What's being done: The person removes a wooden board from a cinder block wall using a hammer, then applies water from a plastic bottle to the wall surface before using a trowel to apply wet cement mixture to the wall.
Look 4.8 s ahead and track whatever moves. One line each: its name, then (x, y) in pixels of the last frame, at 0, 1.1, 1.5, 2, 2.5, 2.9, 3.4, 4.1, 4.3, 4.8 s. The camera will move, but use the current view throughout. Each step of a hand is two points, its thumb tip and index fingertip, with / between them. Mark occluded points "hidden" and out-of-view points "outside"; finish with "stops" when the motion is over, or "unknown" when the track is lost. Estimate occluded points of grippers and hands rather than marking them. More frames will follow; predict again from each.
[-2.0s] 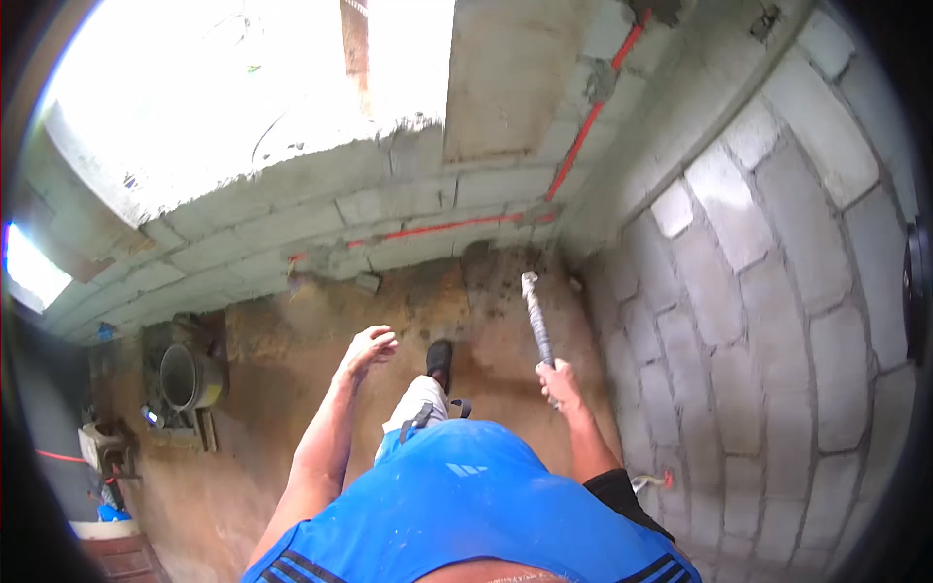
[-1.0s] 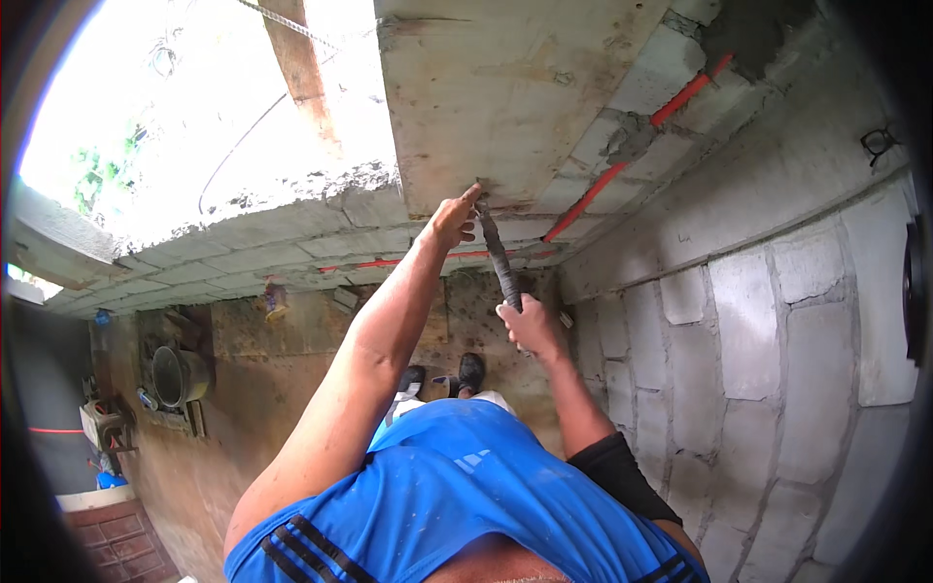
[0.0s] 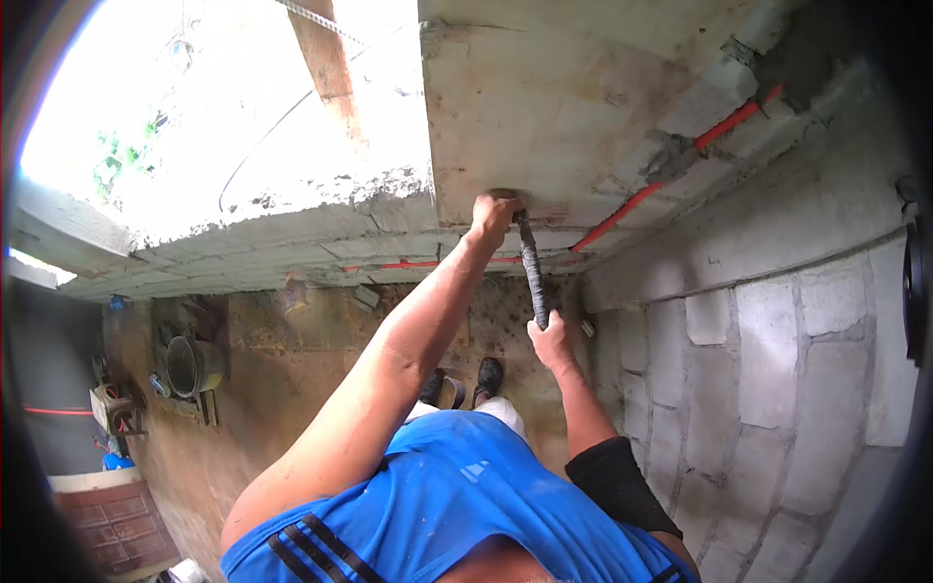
claw hammer with wrapped handle: (532, 271) (554, 280) (548, 280) (550, 347) (722, 161) (763, 86) (751, 107) (704, 267) (734, 281) (717, 322)
plywood board: (561, 105) (612, 17) (616, 9) (628, 11) (627, 14) (636, 1) outside (645, 1) (608, 14) (556, 96)
left hand: (521, 192)/(518, 194) (450, 148)/(430, 136) (450, 143)/(432, 147) (462, 145)/(445, 149) (473, 156)/(458, 156) (474, 167)/(453, 167) (460, 152)/(457, 147) (466, 176)/(462, 162) (474, 161)/(478, 148) (476, 147)/(488, 139)
right hand: (532, 312)/(543, 316) (564, 332)/(573, 334) (555, 329)/(566, 331) (556, 401)/(562, 404) (749, 259)/(763, 248) (852, 181)/(855, 190) (803, 228)/(826, 225) (696, 328)/(720, 317) (720, 351)/(738, 342) (723, 375)/(737, 372)

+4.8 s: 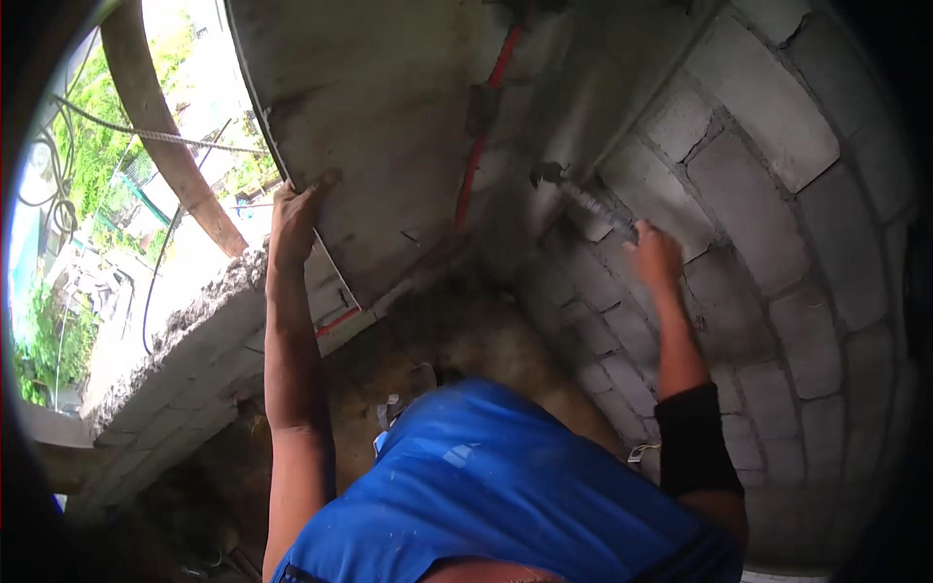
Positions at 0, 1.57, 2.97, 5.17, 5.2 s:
claw hammer with wrapped handle: (595, 207) (618, 124) hidden (796, 192) (793, 199)
plywood board: (372, 117) outside outside (644, 183) (631, 185)
left hand: (327, 180)/(334, 171) (331, 194)/(332, 186) (353, 181)/(350, 162) (494, 343)/(495, 326) (491, 346)/(490, 329)
right hand: (629, 240)/(639, 231) (599, 170)/(603, 174) unknown

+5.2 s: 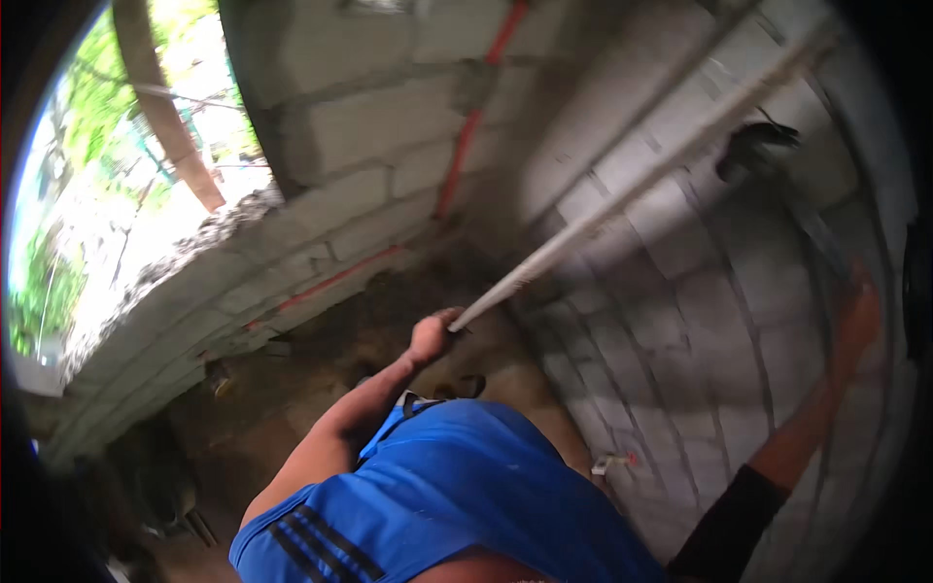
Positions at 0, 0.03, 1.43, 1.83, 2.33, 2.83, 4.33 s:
claw hammer with wrapped handle: (805, 213) (800, 220) (541, 473) (540, 489) (539, 505) hidden (399, 386)
plywood board: (641, 182) (629, 184) (702, 258) (743, 337) (706, 348) (696, 353) (696, 353)
left hand: (460, 327)/(463, 310) (457, 330)/(458, 312) (645, 262)/(637, 254) (701, 317)/(695, 313) (691, 321)/(681, 295) (483, 371)/(474, 352) (398, 363)/(399, 321)
right hand: (852, 280)/(860, 261) (846, 282)/(854, 261) (548, 506)/(559, 504) (487, 576)/(496, 581) (556, 467)/(557, 471) (535, 452)/(539, 454) (414, 411)/(421, 403)

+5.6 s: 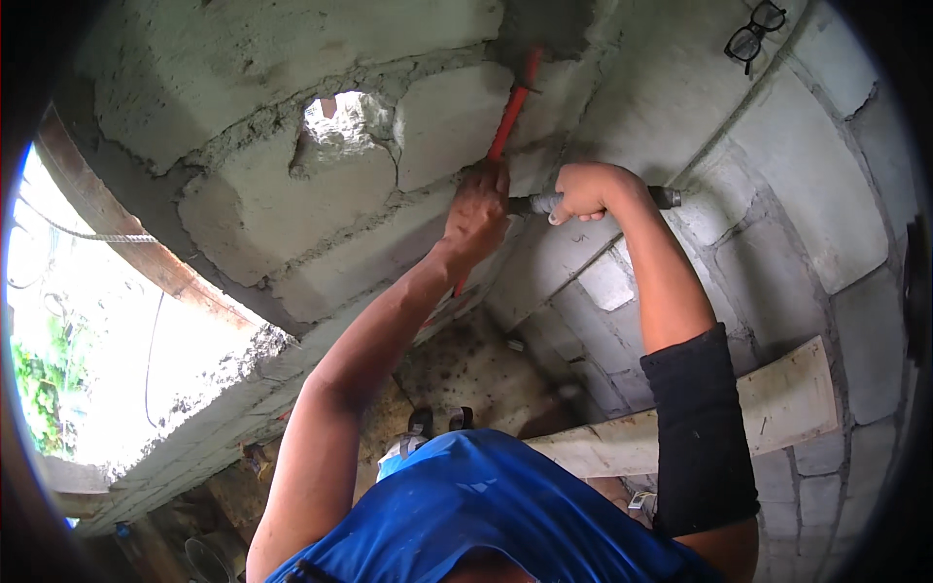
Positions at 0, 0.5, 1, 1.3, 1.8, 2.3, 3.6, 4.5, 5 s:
claw hammer with wrapped handle: (561, 204) (551, 233) (539, 324) (583, 361) (557, 372) (611, 164) outside (713, 28) (734, 189)
left hand: (500, 208)/(502, 159) (496, 193)/(512, 175) (503, 288)/(531, 265) (532, 307)/(541, 306) (541, 342)/(556, 292) (543, 104)/(553, 41) outside outside (695, 124)/(700, 62)
right hand: (560, 217)/(581, 208) (544, 245)/(563, 240) (554, 350)/(572, 336) (599, 377)/(607, 356) (564, 387)/(573, 373) (655, 224)/(656, 195) unknown

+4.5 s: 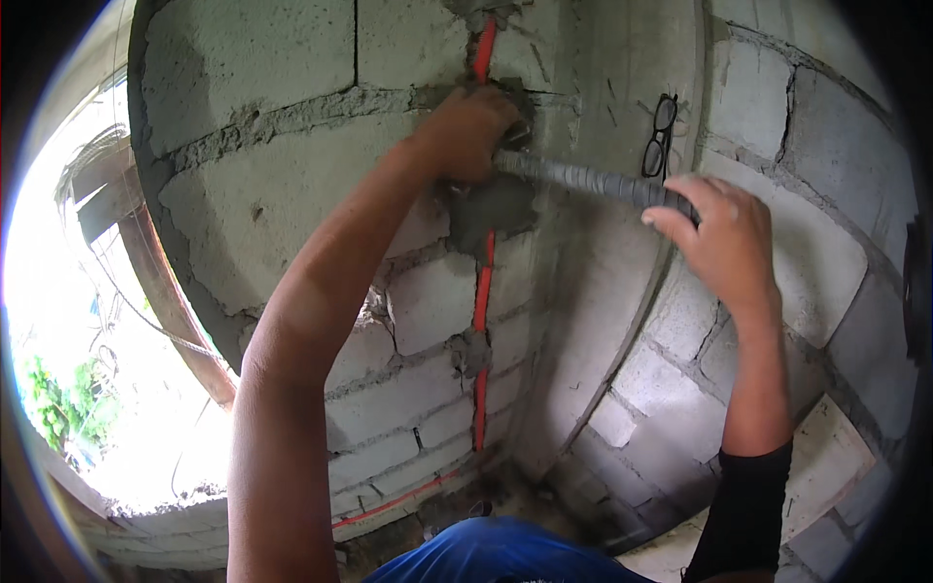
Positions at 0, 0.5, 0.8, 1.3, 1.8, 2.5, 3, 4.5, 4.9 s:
claw hammer with wrapped handle: (583, 178) (646, 308) (607, 457) hidden hidden (657, 235) (602, 46) (628, 304) (554, 522)
left hand: (482, 159)/(508, 108) (598, 266)/(603, 206) (566, 53)/(550, 10) (524, 12)/(519, 4) (556, 154)/(560, 138) (541, 203)/(554, 176) (494, 51)/(489, 23) (555, 241)/(590, 222) (536, 480)/(540, 478)
right hand: (655, 210)/(679, 186) (729, 313)/(741, 282) (646, 445)/(654, 428) (605, 535)/(611, 520) (605, 525)/(612, 505) (718, 301)/(736, 255) (705, 76)/(699, 52) (608, 377)/(617, 369) (576, 535)/(582, 530)

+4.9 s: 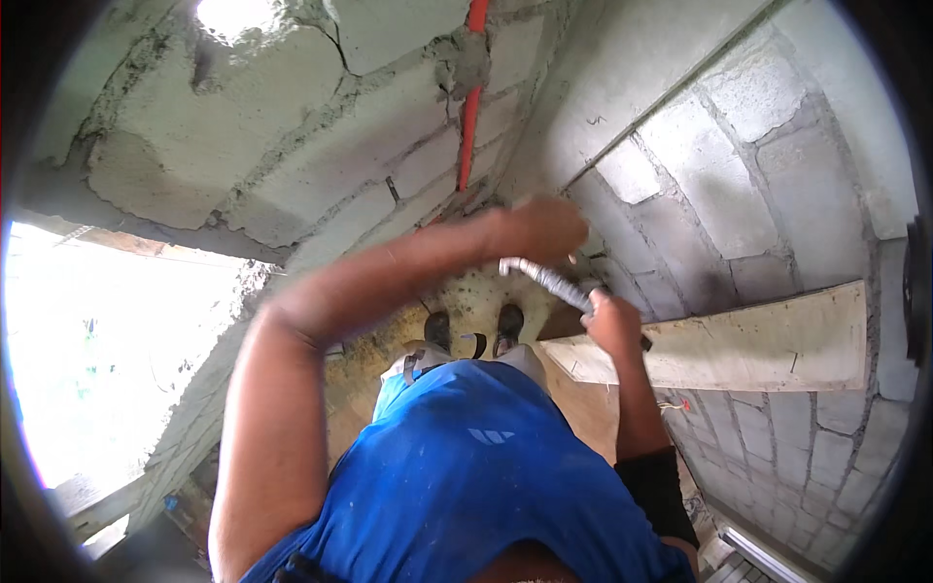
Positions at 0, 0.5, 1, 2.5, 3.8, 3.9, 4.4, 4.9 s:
claw hammer with wrapped handle: (566, 291) (561, 373) (561, 318) (426, 282) (524, 345) (533, 351) (507, 337) (516, 331)
left hand: (557, 244)/(560, 241) (570, 319)/(561, 276) (392, 422)/(371, 413) (412, 414)/(385, 397) (414, 277)/(410, 277) (394, 257)/(395, 260) (463, 287)/(459, 290) (401, 294)/(401, 292)
right hand: (590, 311)/(597, 306) (573, 393)/(581, 394) (562, 327)/(564, 327) (423, 302)/(428, 302) (513, 360)/(517, 365) (511, 366)/(515, 370) (498, 355)/(503, 360) (517, 338)/(522, 343)

